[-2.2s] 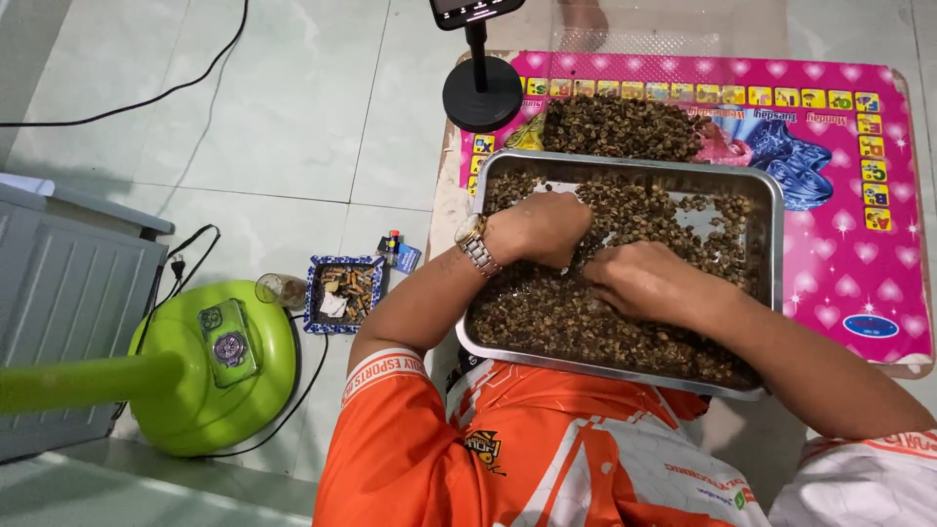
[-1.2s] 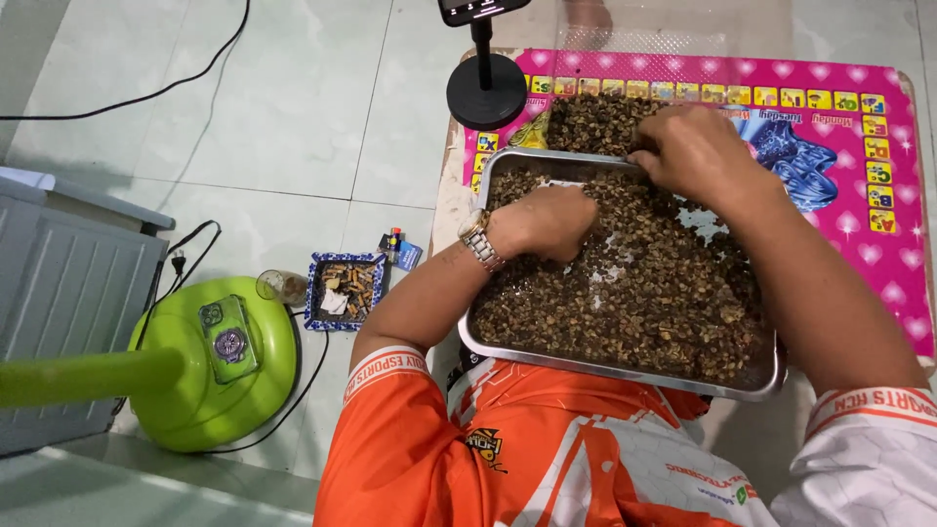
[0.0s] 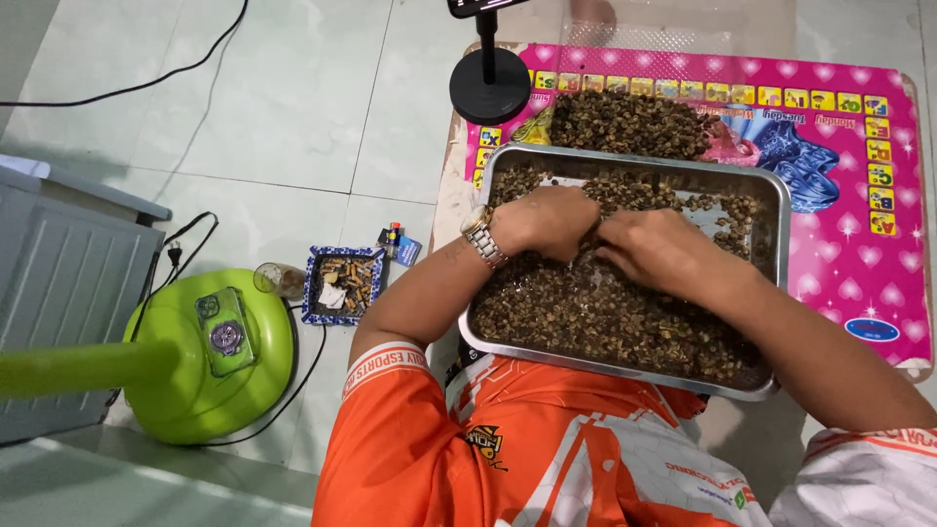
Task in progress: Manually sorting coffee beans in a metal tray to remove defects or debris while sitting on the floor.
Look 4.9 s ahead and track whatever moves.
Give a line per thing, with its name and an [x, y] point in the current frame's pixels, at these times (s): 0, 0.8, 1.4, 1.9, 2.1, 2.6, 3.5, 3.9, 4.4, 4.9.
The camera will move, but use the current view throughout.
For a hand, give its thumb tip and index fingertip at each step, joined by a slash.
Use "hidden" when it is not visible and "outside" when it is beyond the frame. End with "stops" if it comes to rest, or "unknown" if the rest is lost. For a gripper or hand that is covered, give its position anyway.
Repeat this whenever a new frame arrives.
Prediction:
small dark coffee bean: [596, 243] [637, 126] hidden hidden hidden hidden hidden hidden hidden hidden
small dark coffee bean: hidden hidden hidden hidden hidden hidden hidden [589, 238] [606, 217] [650, 138]
left hand: [559, 247]/[565, 240] [560, 239]/[564, 237] [576, 229]/[571, 226] [575, 228]/[571, 226] [577, 229]/[573, 227] [581, 234]/[574, 227] [580, 235]/[569, 222] [576, 237]/[565, 222] [573, 235]/[565, 228] [565, 228]/[566, 224]
right hand: [607, 246]/[605, 248] [645, 135]/[648, 127] [581, 313]/[578, 305] [582, 309]/[581, 295] [578, 310]/[579, 295] [573, 303]/[568, 292] [593, 259]/[591, 262] [600, 250]/[600, 249] [618, 212]/[620, 212] [657, 141]/[664, 130]

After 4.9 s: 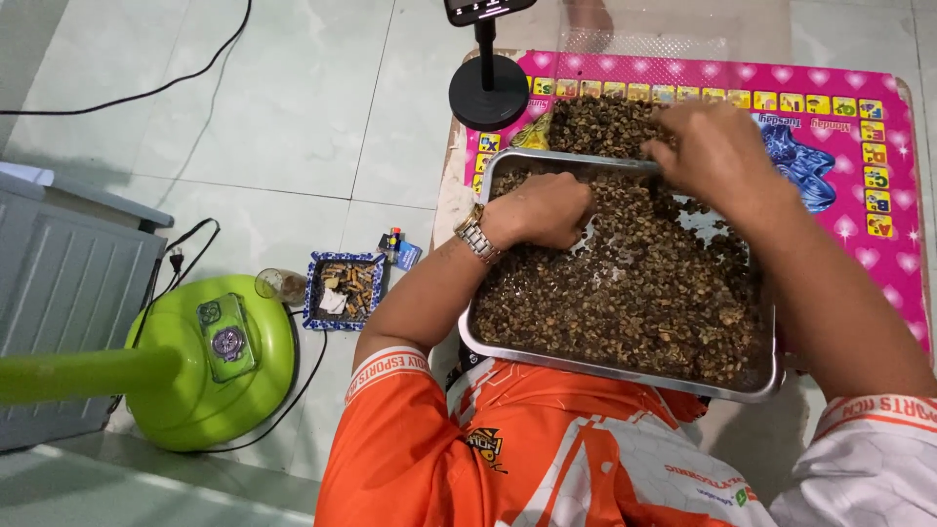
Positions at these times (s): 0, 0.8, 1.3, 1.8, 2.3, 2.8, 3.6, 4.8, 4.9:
small dark coffee bean: hidden hidden hidden [597, 241] [658, 115] hidden hidden hidden hidden
small dark coffee bean: hidden hidden hidden hidden hidden hidden [618, 214] [634, 184] [634, 183]
right hand: [656, 141]/[663, 130] [597, 261]/[599, 259] [584, 284]/[592, 258] [607, 249]/[608, 247] [670, 122]/[671, 118] [616, 254]/[631, 234] [631, 218]/[635, 214] [644, 190]/[651, 183] [644, 189]/[650, 182]

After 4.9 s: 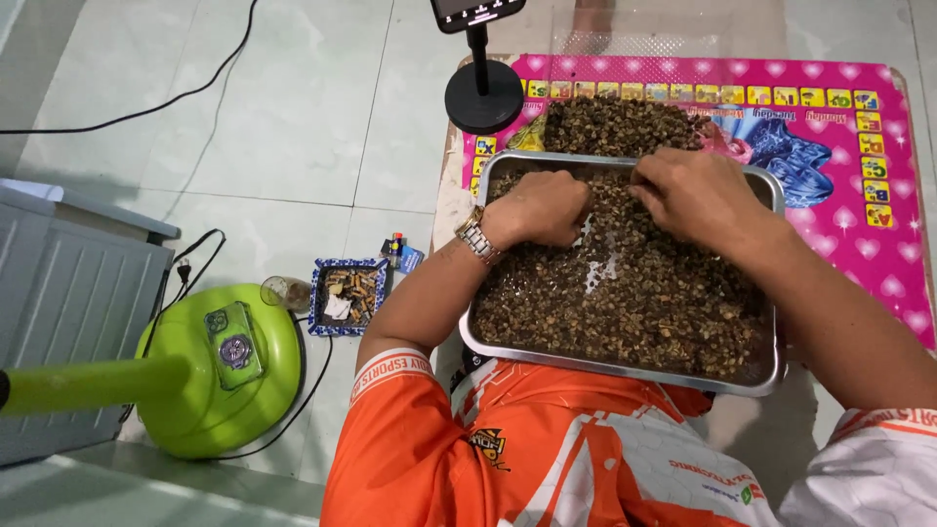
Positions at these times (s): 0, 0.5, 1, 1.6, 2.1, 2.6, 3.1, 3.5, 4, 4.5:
small dark coffee bean: [631, 183] [633, 179] [644, 97] hidden hidden hidden hidden hidden hidden hidden
left hand: [574, 231]/[568, 228] [573, 226]/[569, 223] [566, 223]/[565, 219] [595, 138]/[597, 136] [557, 238]/[551, 228] [551, 259]/[552, 254] [583, 255]/[576, 245] [574, 264]/[574, 241] [585, 238]/[580, 233] [596, 211]/[592, 209]
right hand: [641, 189]/[648, 181] [645, 182]/[649, 182] [654, 107]/[653, 106] [588, 275]/[588, 253] [582, 290]/[583, 294] [595, 279]/[596, 270] [637, 175]/[639, 174] [632, 186]/[638, 153] [605, 282]/[604, 269] [613, 237]/[615, 229]

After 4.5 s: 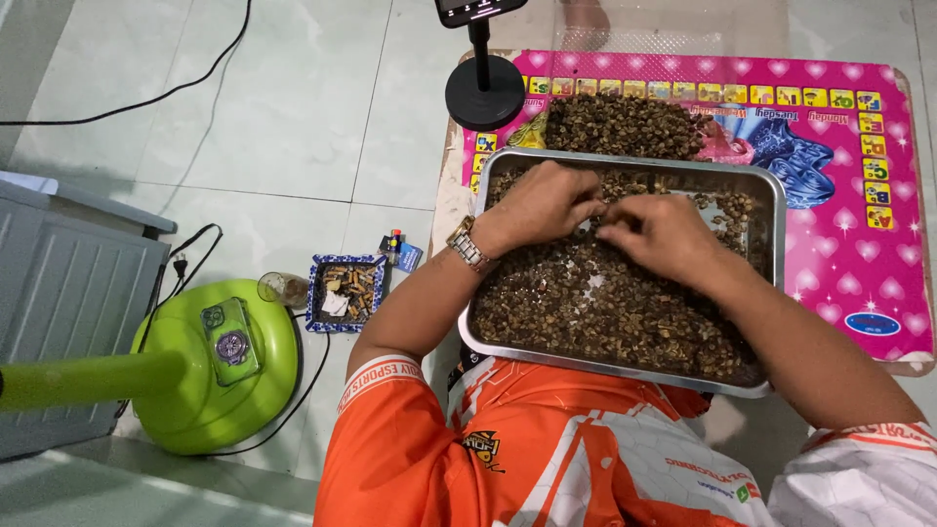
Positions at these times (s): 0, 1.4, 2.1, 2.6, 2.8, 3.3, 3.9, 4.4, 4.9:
small dark coffee bean: [600, 221] [624, 196] [618, 204] [666, 97] hidden hidden hidden hidden hidden
left hand: [597, 207]/[593, 205] [616, 201]/[631, 186] [613, 211]/[621, 200] [607, 226]/[601, 221] [590, 251]/[588, 240] [569, 240]/[565, 232] [582, 238]/[572, 224] [580, 267]/[574, 249] [581, 218]/[580, 209]
right hand: [614, 233]/[615, 225] [631, 190]/[624, 196] [629, 203]/[622, 201] [679, 105]/[671, 81] [650, 171]/[639, 144] [602, 277]/[601, 266] [636, 177]/[638, 173] [636, 242]/[625, 218] [607, 255]/[606, 243]

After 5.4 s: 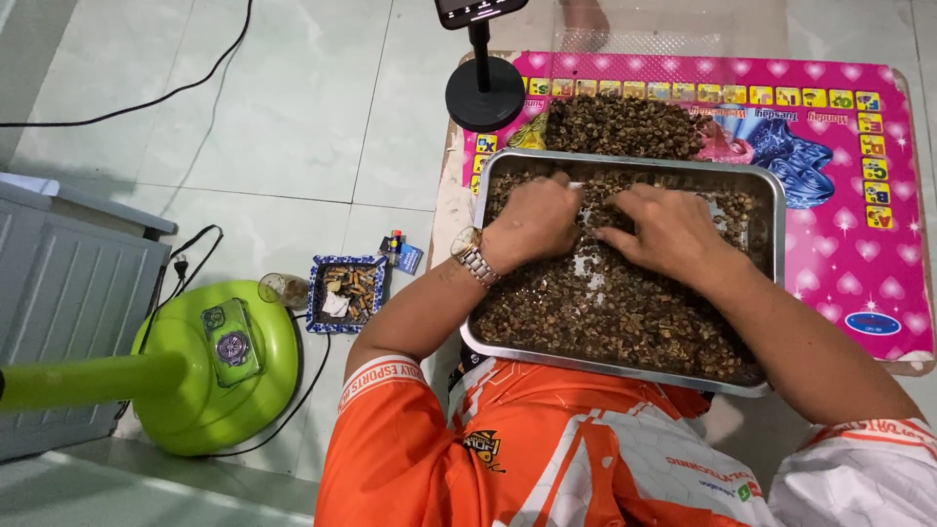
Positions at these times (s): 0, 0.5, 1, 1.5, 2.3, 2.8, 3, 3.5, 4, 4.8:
left hand: [571, 224]/[562, 206] [579, 232]/[575, 222] [583, 229]/[576, 215] [581, 226]/[576, 214] [582, 256]/[581, 247] [580, 237]/[575, 229] [580, 234]/[579, 226] [579, 235]/[578, 226] [576, 228]/[576, 225] [603, 195]/[614, 179]
right hand: [609, 233]/[615, 208] [609, 239]/[609, 229] [611, 228]/[616, 225] [632, 178]/[635, 173] [601, 300]/[596, 270] [597, 278]/[599, 275] [601, 273]/[606, 268] [604, 263]/[610, 258] [664, 133]/[668, 131] [613, 191]/[616, 198]

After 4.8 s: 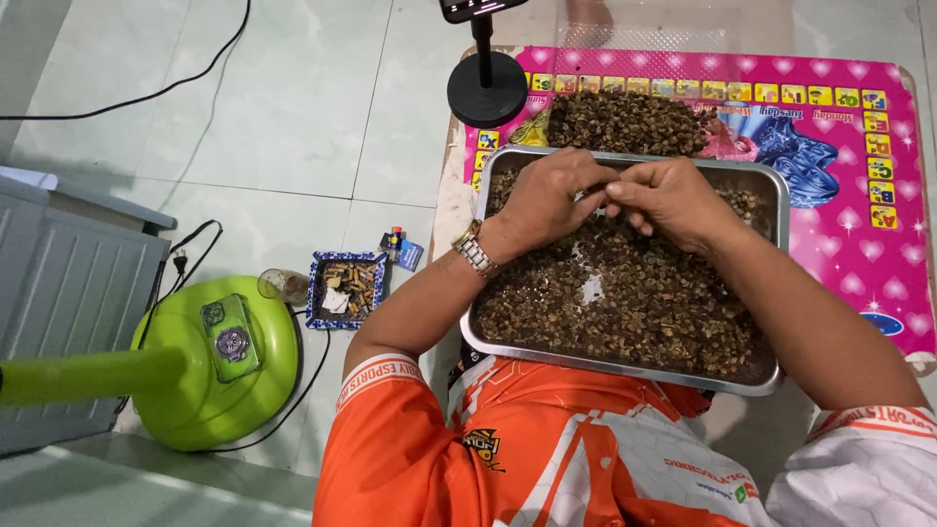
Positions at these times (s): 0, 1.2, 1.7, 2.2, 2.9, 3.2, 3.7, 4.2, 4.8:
small dark coffee bean: [609, 186] [606, 183] [615, 179] [647, 134] [656, 113] hidden hidden hidden hidden
left hand: [604, 193]/[615, 176] [603, 180]/[609, 169] [612, 190]/[621, 167] [616, 193]/[624, 147] [618, 203]/[623, 180] [617, 197]/[624, 179] [588, 203]/[585, 193] [583, 217]/[577, 203] [574, 239]/[573, 236]
right hand: [614, 189]/[617, 195] [609, 193]/[608, 197] [620, 177]/[627, 187] [654, 132]/[654, 134] [665, 118]/[677, 121] [635, 161]/[636, 147] [610, 241]/[609, 225] [651, 142]/[651, 139] [624, 243]/[625, 222]

